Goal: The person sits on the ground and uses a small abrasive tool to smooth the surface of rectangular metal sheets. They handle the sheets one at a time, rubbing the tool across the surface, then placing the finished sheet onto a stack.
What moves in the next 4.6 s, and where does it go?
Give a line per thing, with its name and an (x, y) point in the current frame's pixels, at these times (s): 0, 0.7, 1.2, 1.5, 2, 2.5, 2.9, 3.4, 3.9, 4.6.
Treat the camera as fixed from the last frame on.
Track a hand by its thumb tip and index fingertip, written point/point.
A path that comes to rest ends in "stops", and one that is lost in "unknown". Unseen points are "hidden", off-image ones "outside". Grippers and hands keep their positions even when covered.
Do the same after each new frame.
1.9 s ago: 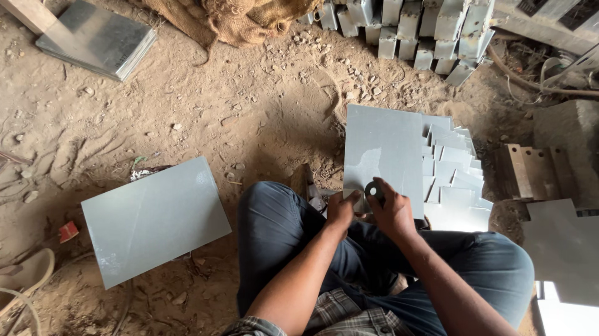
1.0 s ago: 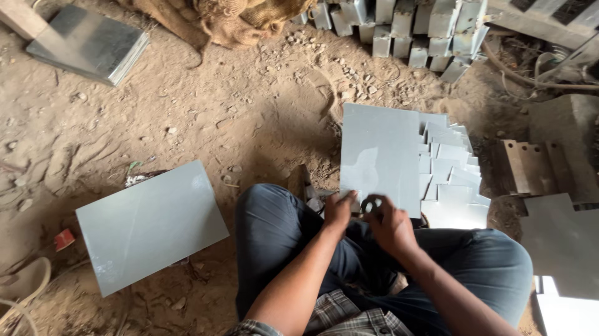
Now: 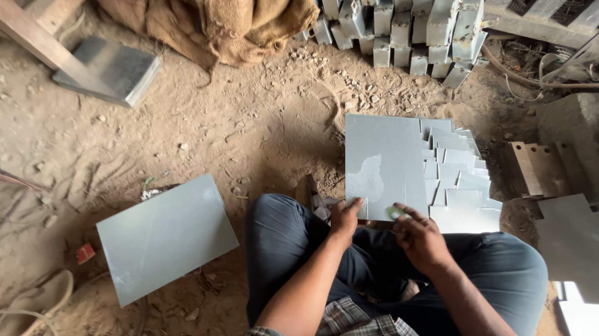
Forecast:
small dark abrasive disc: (395, 212) (387, 217) (381, 219) (379, 214) (375, 200) (373, 212) (376, 204) (377, 235) (372, 200) (380, 221)
right hand: (403, 217)/(395, 205) (386, 224)/(387, 204) (378, 227)/(379, 206) (377, 222)/(380, 200) (375, 205)/(375, 189) (372, 216)/(371, 202) (376, 208)/(382, 193) (377, 238)/(378, 223) (373, 198)/(375, 187) (380, 228)/(381, 209)

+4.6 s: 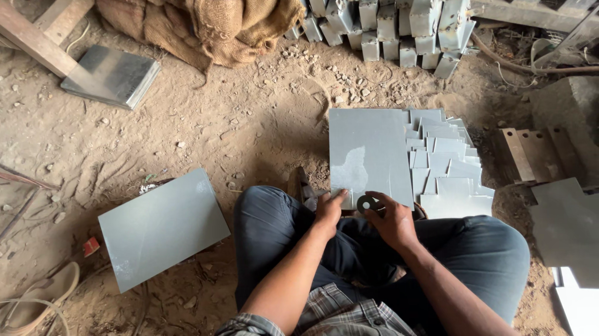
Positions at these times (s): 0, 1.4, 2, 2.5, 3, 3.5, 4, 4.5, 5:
small dark abrasive disc: (367, 204) (347, 177) (340, 177) (347, 178) (354, 177) (355, 176) (352, 176) (338, 179) (337, 180)
small square metal template: (343, 198) (354, 198) (353, 199) (352, 199) (352, 199) (355, 197) (354, 196) (350, 198) (349, 197)
left hand: (345, 191)/(349, 192) (356, 189)/(362, 192) stops
right hand: (367, 212)/(368, 193) (347, 179)/(344, 175) (342, 181)/(338, 173) (347, 182)/(343, 176) (352, 180)/(349, 173) (354, 179)/(353, 173) (350, 180)/(350, 173) (338, 181)/(338, 174) (337, 183)/(335, 179)

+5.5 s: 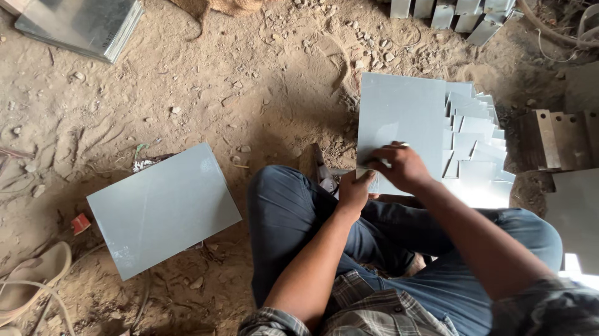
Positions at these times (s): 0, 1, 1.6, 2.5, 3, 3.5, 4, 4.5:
small dark abrasive disc: (373, 163) (397, 204) (436, 167) (456, 157) (463, 165) (459, 166) (455, 163) (451, 160)
small square metal template: (369, 181) (366, 183) (373, 194) (333, 156) (334, 160) (342, 159) (339, 151) (340, 149)
left hand: (372, 171)/(376, 174) (378, 183)/(370, 174) (382, 192)/(381, 187) (335, 151)/(333, 150) (337, 157)/(334, 151) (336, 158)/(334, 158) (333, 152)/(330, 151) (331, 149)/(331, 148)
right hand: (369, 165)/(368, 159) (398, 203)/(395, 195) (442, 167)/(438, 162) (459, 154)/(454, 157) (465, 162)/(463, 160) (461, 163)/(456, 161) (458, 162)/(455, 158) (454, 159)/(451, 155)

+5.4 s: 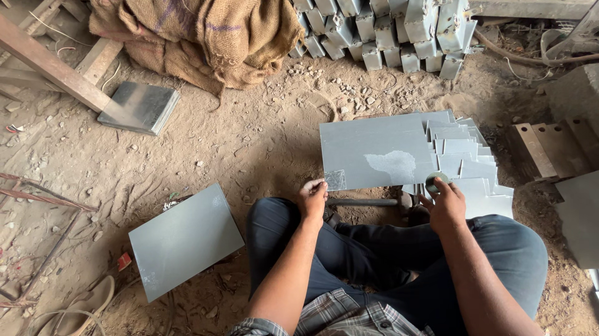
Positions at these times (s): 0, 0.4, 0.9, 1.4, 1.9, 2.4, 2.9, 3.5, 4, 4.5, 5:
left hand: (326, 184)/(325, 180) (326, 188)/(323, 180) (337, 192)/(325, 168) (336, 193)/(325, 169) (336, 193)/(325, 169) (336, 194)/(318, 169) (336, 192)/(323, 182) (336, 193)/(324, 184) (332, 193)/(324, 184) (329, 192)/(325, 187) (321, 192)/(320, 185)

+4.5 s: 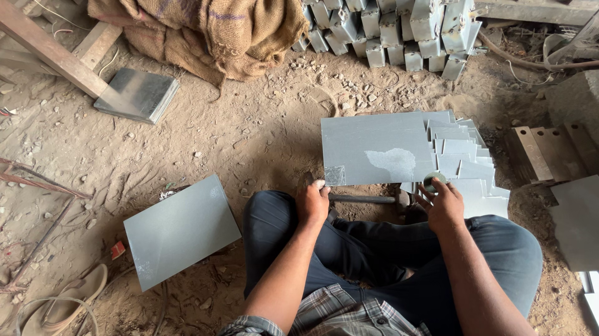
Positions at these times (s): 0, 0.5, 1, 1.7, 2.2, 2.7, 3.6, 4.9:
small dark abrasive disc: (434, 182) (437, 180) (394, 197) (361, 179) (362, 183) (362, 178) (362, 177) (355, 160)
left hand: (329, 187)/(324, 182) (320, 186)/(319, 179) (338, 169)/(344, 174) (346, 170)/(353, 174) (349, 171)/(355, 181) (353, 173)/(356, 185) (352, 174)/(359, 181) (350, 173)/(357, 176)
right hand: (436, 181)/(434, 179) (438, 178)/(435, 176) (391, 197)/(392, 197) (357, 176)/(364, 178) (358, 180)/(364, 183) (358, 176)/(365, 180) (360, 174)/(367, 179) (353, 163)/(356, 158)

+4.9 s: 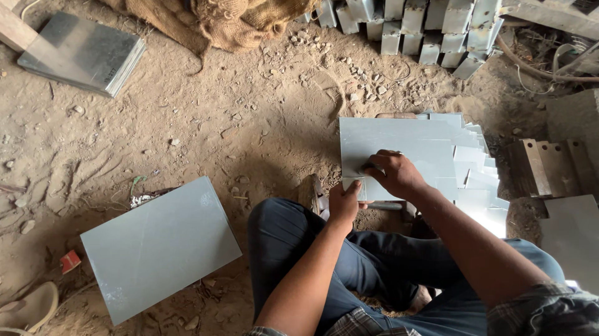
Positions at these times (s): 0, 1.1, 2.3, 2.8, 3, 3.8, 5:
small dark abrasive disc: (370, 168) (364, 170) (349, 171) (360, 171) (359, 171) (376, 172) (365, 165)
right hand: (367, 171)/(370, 166) (356, 173)/(357, 171) (345, 173)/(346, 171) (353, 173)/(356, 172) (353, 173)/(358, 172) (367, 172)/(373, 170) (362, 171)/(365, 167)

